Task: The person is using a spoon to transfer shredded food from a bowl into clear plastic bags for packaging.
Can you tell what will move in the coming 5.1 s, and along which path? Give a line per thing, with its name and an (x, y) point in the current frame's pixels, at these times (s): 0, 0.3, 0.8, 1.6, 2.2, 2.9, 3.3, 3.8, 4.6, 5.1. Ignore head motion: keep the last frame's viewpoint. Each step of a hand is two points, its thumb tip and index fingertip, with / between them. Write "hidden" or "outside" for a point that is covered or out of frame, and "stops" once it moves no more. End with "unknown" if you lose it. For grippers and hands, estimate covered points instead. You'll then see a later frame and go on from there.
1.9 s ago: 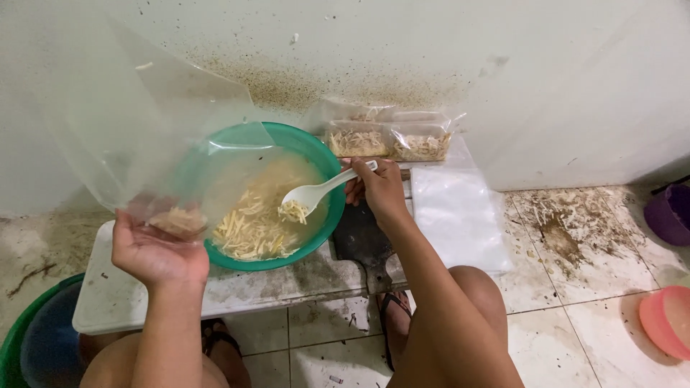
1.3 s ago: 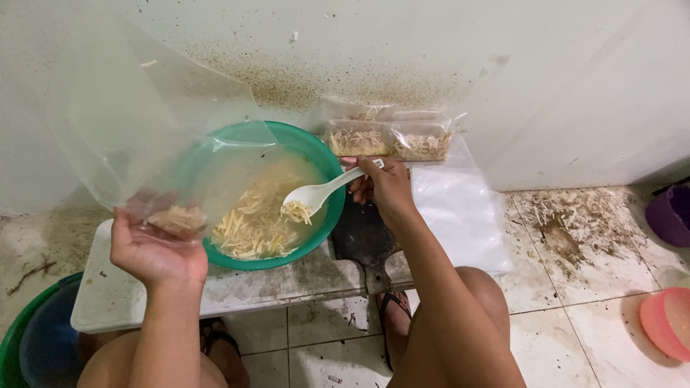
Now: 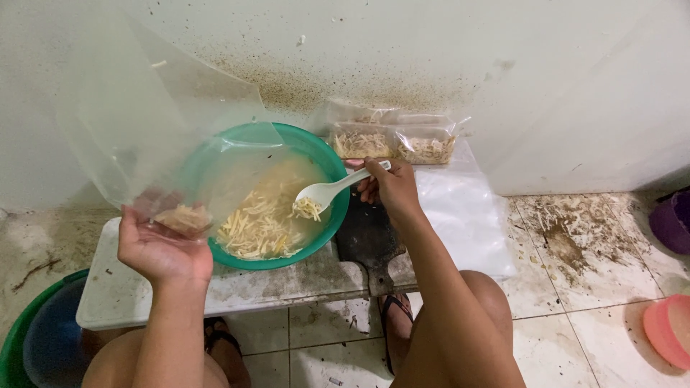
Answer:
white plastic spoon: (335, 189) (337, 185) (339, 186) (373, 111) (376, 113) (293, 182) (295, 190) (294, 194) (303, 198) (300, 197)
clear plastic bag: (167, 135) (167, 136) (168, 136) (206, 150) (241, 156) (275, 159) (281, 164) (287, 167) stops
left hand: (131, 208)/(156, 189) (128, 209)/(156, 187) (129, 209)/(153, 188) (138, 205)/(162, 192) (173, 207)/(204, 191) (200, 201)/(234, 195) stops
right hand: (367, 158)/(357, 175) (370, 156)/(360, 173) (370, 155)/(358, 171) (423, 84)/(412, 93) (443, 77)/(433, 90) (320, 161)/(320, 172) (323, 175)/(320, 177) (323, 178)/(325, 196) (329, 169)/(327, 181) (322, 172)/(325, 190)

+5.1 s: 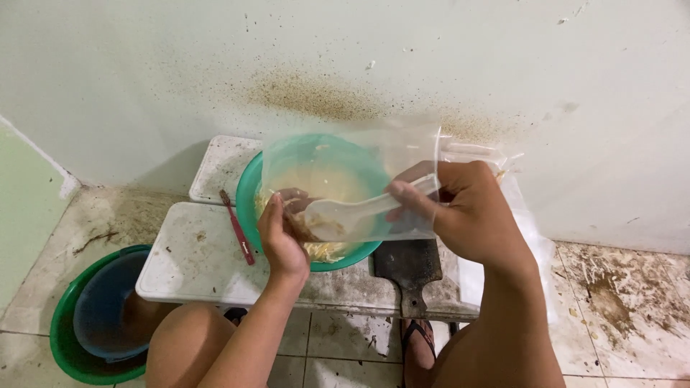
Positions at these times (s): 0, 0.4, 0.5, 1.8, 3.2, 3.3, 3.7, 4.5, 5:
white plastic spoon: (369, 207) (383, 195) (372, 200) (394, 188) (384, 192) (385, 192) (383, 190) (375, 201) (403, 183)
clear plastic bag: (351, 181) (349, 177) (351, 180) (357, 181) (354, 181) (353, 181) (352, 181) (353, 181) (339, 171)
left hand: (274, 197)/(302, 195) (270, 198)/(296, 195) (270, 197)/(296, 195) (273, 199)/(301, 193) (271, 199)/(300, 194) (271, 199)/(298, 194) (271, 197)/(299, 192) (269, 196)/(300, 194) (262, 199)/(285, 192)
right hand: (394, 187)/(392, 204) (406, 182)/(401, 194) (394, 189)/(394, 208) (420, 177)/(419, 192) (409, 190)/(404, 187) (407, 189)/(404, 187) (404, 185)/(400, 186) (402, 195)/(396, 204) (447, 162)/(441, 164)

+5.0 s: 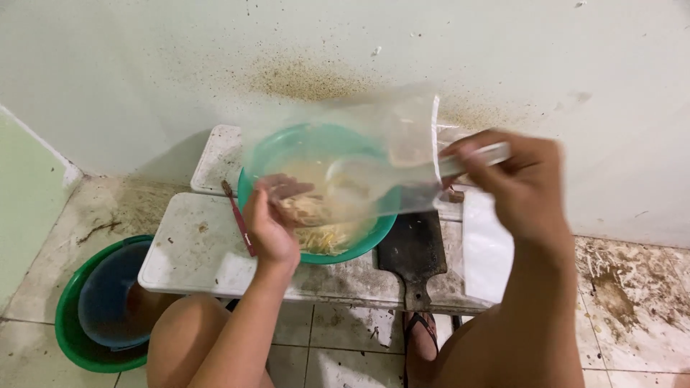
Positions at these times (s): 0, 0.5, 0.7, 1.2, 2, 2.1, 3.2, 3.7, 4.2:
white plastic spoon: (410, 175) (424, 169) (384, 161) (348, 157) (319, 191) (325, 197) (355, 196) (355, 211) (361, 211)
clear plastic bag: (343, 162) (242, 122) (240, 115) (240, 112) (241, 110) (237, 111) (246, 120) stops
left hand: (263, 190)/(287, 183) (184, 181)/(210, 167) (196, 181)/(208, 169) (183, 178)/(208, 161) (183, 180)/(205, 159) (182, 177)/(204, 159) (192, 175)/(214, 156) stops
right hand: (457, 153)/(450, 156) (450, 153)/(441, 157) (397, 158)/(395, 159) (368, 156)/(365, 158) (336, 180)/(332, 188) (340, 186)/(338, 194) (372, 183)/(383, 190) (369, 197)/(374, 200) (375, 197)/(375, 198)

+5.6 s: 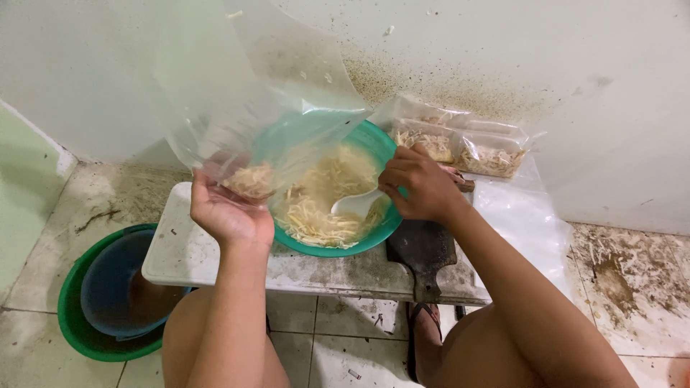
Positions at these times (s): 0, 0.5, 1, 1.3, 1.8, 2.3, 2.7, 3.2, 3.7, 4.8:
white plastic spoon: (368, 199) (367, 202) (370, 193) (362, 185) (342, 199) (348, 198) (370, 205) (361, 214) (373, 199) (406, 171)
right hand: (378, 184)/(389, 189) (381, 186)/(382, 189) (386, 177)/(390, 178) (376, 174)/(385, 176) (356, 188)/(358, 188) (368, 184)/(368, 190) (385, 189)/(388, 192) (374, 201)/(378, 204) (394, 188)/(389, 189) (440, 154)/(429, 161)

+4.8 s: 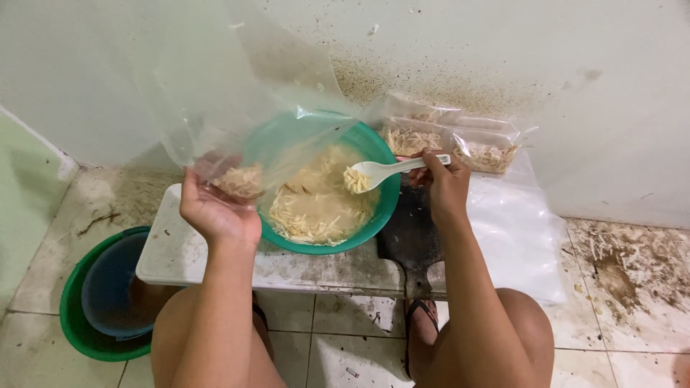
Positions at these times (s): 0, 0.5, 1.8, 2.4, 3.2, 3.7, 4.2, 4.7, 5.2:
white plastic spoon: (392, 168) (395, 163) (438, 165) (432, 141) (415, 152) (347, 216) (356, 215) (359, 218) (378, 213)
clear plastic bag: (246, 114) (215, 158) (278, 178) (291, 175) (298, 186) (326, 189) (354, 191) (354, 194) (349, 189)
left hand: (188, 168)/(211, 150) (151, 220)/(165, 197) (210, 233)/(228, 211) (216, 232)/(240, 213) (227, 235)/(257, 221) (249, 232)/(273, 217) (269, 222)/(290, 221) (263, 225)/(286, 222) (266, 219)/(290, 211)
right hand: (426, 151)/(415, 157) (429, 141)/(418, 150) (471, 146)/(458, 156) (478, 125)/(467, 132) (478, 118)/(470, 128) (373, 192)/(371, 193) (397, 218)/(395, 203) (398, 220)/(400, 209) (412, 207)/(407, 198)

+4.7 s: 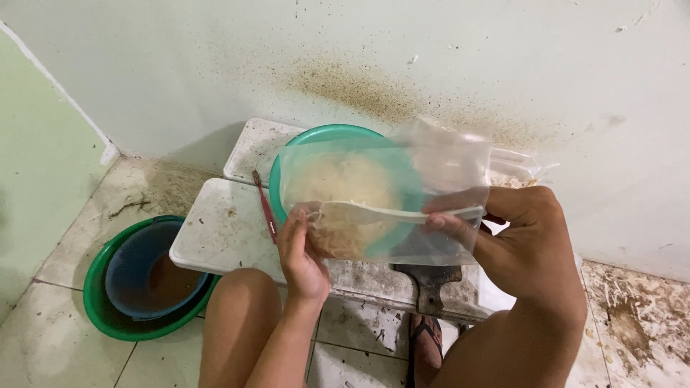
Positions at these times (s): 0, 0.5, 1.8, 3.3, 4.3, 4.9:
white plastic spoon: (394, 214) (410, 213) (391, 221) (521, 168) (390, 164) (376, 178)
clear plastic bag: (384, 198) (379, 194) (355, 194) (316, 172) (278, 142) (284, 136)
left hand: (299, 217)/(319, 217) (301, 212)/(322, 208) (288, 211)/(313, 207) (249, 210)/(271, 201) (224, 180)/(243, 162) (227, 174)/(245, 157)
right hand: (430, 219)/(431, 210) (442, 210)/(438, 203) (413, 206)/(410, 212) (594, 171)/(588, 175) (418, 176)/(407, 173) (407, 186)/(386, 175)

